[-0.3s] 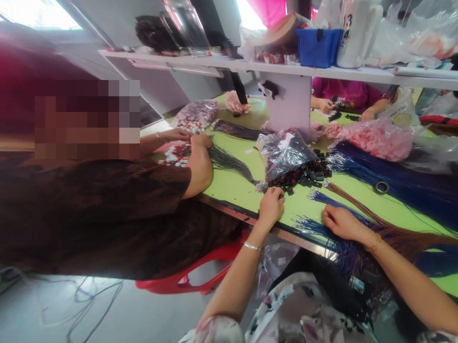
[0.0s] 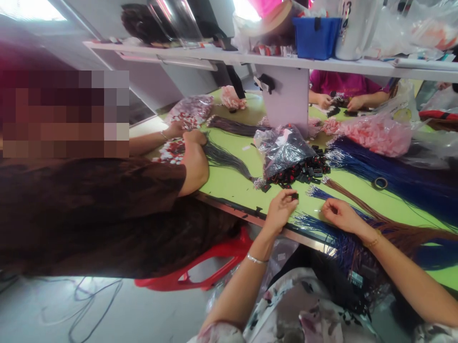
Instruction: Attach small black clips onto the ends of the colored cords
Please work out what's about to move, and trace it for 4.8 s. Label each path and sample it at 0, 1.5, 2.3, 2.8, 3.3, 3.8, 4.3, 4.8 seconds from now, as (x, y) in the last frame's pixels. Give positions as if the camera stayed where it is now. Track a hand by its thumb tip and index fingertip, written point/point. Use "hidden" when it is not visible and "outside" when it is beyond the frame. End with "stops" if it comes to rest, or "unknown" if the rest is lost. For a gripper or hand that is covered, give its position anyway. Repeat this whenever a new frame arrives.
small black clip: (294, 196) (319, 214) (318, 215) (319, 215) stops
blue cord: (323, 207) (325, 216) (331, 221) (331, 222) hidden hidden hidden hidden
brown cord: hidden hidden hidden (337, 193) (327, 192) (329, 210) (327, 211) (326, 213)
left hand: (299, 202)/(297, 193) (322, 212)/(318, 209) stops
right hand: (326, 213)/(326, 215) (325, 211)/(325, 217) (337, 196)/(337, 197) (337, 194)/(338, 197) (325, 197)/(326, 201) (332, 214)/(334, 217) (328, 214)/(331, 217) (328, 210)/(328, 214)

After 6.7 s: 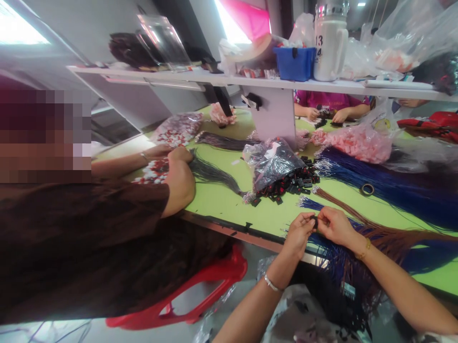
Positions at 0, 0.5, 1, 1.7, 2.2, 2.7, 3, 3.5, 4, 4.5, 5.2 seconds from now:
small black clip: (255, 201) (255, 201) (255, 201) (261, 208) (288, 214) (298, 217) (300, 219) (300, 219) (296, 221) (302, 216) (303, 217)
blue cord: hidden hidden hidden hidden (300, 218) (305, 219) (305, 220) (306, 221) (313, 230) hidden hidden
brown cord: hidden hidden hidden hidden hidden hidden hidden hidden (322, 200) (309, 201) (312, 216)
left hand: (316, 220)/(313, 215) (322, 226)/(321, 219) (303, 228)/(310, 223) (266, 210)/(266, 203) (289, 213)/(287, 207) (298, 217)/(299, 211) (300, 219)/(300, 213) (303, 218)/(299, 214) (298, 219)/(296, 215) (303, 215)/(301, 210) (303, 216)/(303, 210)
right hand: (321, 221)/(322, 224) (324, 211)/(325, 216) (310, 234)/(310, 235) (311, 227)/(312, 231) (304, 220)/(306, 224) (308, 222)/(310, 227) (307, 223)/(309, 228) (307, 223)/(308, 229) (323, 204)/(324, 205) (309, 203)/(309, 207) (313, 220)/(316, 224)

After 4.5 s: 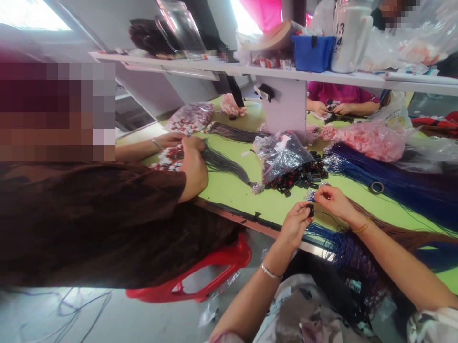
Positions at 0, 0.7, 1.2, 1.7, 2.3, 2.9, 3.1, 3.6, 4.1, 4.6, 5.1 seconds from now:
brown cord: (317, 195) (320, 210) (317, 211) (328, 213) (328, 213) hidden hidden hidden hidden hidden hidden
brown cord: hidden hidden hidden (337, 190) (327, 186) (322, 206) (322, 206) (321, 207) (322, 209) (320, 212) hidden
left hand: (312, 209)/(309, 204) (312, 210)/(311, 204) (313, 211)/(310, 206) (314, 211)/(311, 207) (314, 211)/(311, 206) (314, 208)/(313, 204) (314, 208)/(312, 204) (317, 210)/(315, 204) (316, 211)/(314, 206) (318, 212)/(315, 208) (337, 234)/(341, 226)
right hand: (317, 198)/(317, 201) (321, 214)/(323, 218) (317, 212)/(318, 215) (336, 194)/(335, 196) (330, 188)/(330, 190) (324, 208)/(325, 213) (324, 208)/(325, 213) (322, 209)/(323, 215) (324, 211)/(325, 215) (322, 212)/(322, 215) (328, 203)/(328, 207)

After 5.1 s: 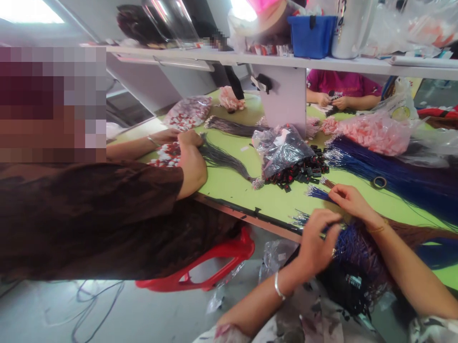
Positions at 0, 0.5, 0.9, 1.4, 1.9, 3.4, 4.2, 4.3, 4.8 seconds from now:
small black clip: (287, 188) (287, 188) (287, 197) (284, 200) (300, 202) (302, 206) (305, 204) stops
blue cord: hidden hidden (318, 198) (309, 193) (309, 204) (318, 217) hidden hidden hidden
brown cord: hidden hidden hidden hidden hidden (330, 194) (315, 191) (314, 197) (314, 204)
left hand: (338, 230)/(342, 223) (311, 208)/(315, 205) (285, 197)/(290, 198) (288, 203)/(290, 196) (301, 201)/(302, 196) (305, 205)/(303, 202) stops
right hand: (328, 199)/(328, 203) (318, 218)/(318, 219) (318, 205)/(319, 208) (307, 196)/(308, 199) (311, 206)/(313, 213) (333, 198)/(333, 199) (315, 198)/(315, 201) (315, 203)/(316, 205) (316, 207)/(317, 210)

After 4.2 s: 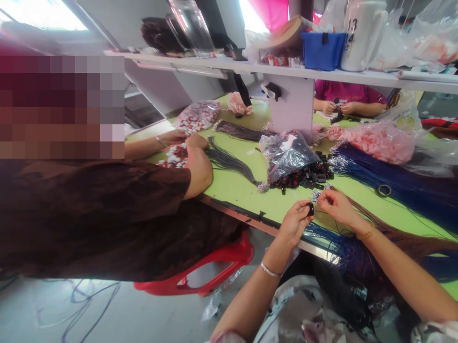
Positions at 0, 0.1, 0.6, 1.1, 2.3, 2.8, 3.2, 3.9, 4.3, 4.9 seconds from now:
small black clip: (311, 209) (310, 208) (312, 209) (316, 213) (320, 208) (322, 209) (326, 213) hidden hidden hidden
brown cord: (321, 196) (320, 202) (319, 209) (320, 213) hidden hidden hidden hidden hidden hidden
brown cord: hidden hidden hidden hidden (332, 196) (330, 208) (329, 211) hidden hidden hidden
left hand: (311, 207)/(309, 204) (311, 207)/(309, 203) (312, 208)/(311, 204) (318, 212)/(314, 209) (320, 208)/(317, 204) (322, 208)/(320, 203) (325, 211)/(322, 207) (349, 241)/(352, 232) (316, 220)/(322, 215) (290, 200)/(292, 200)
right hand: (320, 203)/(321, 206) (321, 208)/(321, 211) (321, 212)/(322, 215) (321, 216)/(323, 221) (332, 201)/(332, 204) (333, 212)/(333, 214) (330, 213)/(330, 216) (333, 206)/(334, 211) (322, 228)/(321, 230) (323, 221)/(323, 223)

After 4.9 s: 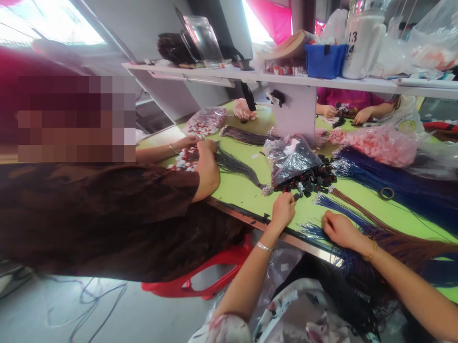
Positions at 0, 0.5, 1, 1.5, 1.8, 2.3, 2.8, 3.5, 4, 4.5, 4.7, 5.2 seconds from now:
small black clip: (296, 196) (298, 205) (313, 211) (315, 213) (315, 213) (312, 215) (319, 214) (319, 214) (321, 216) (321, 217) (321, 215) (324, 211)
blue cord: hidden (322, 209) (322, 214) (322, 217) (320, 217) (327, 227) hidden hidden hidden hidden hidden hidden
brown cord: hidden hidden hidden hidden hidden (335, 200) (330, 199) (328, 213) (326, 215) (328, 218) (333, 220) hidden
left hand: (294, 203)/(295, 203) (303, 208)/(302, 203) (314, 213)/(314, 205) (316, 216)/(317, 207) (319, 217)/(318, 208) (316, 221)/(315, 212) (321, 214)/(318, 208) (320, 215)/(319, 207) (323, 216)/(319, 210) (323, 217)/(320, 211) (324, 214)/(321, 208) (325, 213)/(322, 206)
right hand: (327, 224)/(326, 226) (322, 214)/(323, 217) (324, 217)/(326, 223) (323, 219)/(327, 225) (321, 218)/(326, 224) (333, 207)/(332, 208) (331, 201)/(332, 204) (330, 217)/(330, 219) (327, 218)/(328, 222) (331, 210)/(330, 214) (336, 199)/(336, 201) (334, 207)/(334, 210)

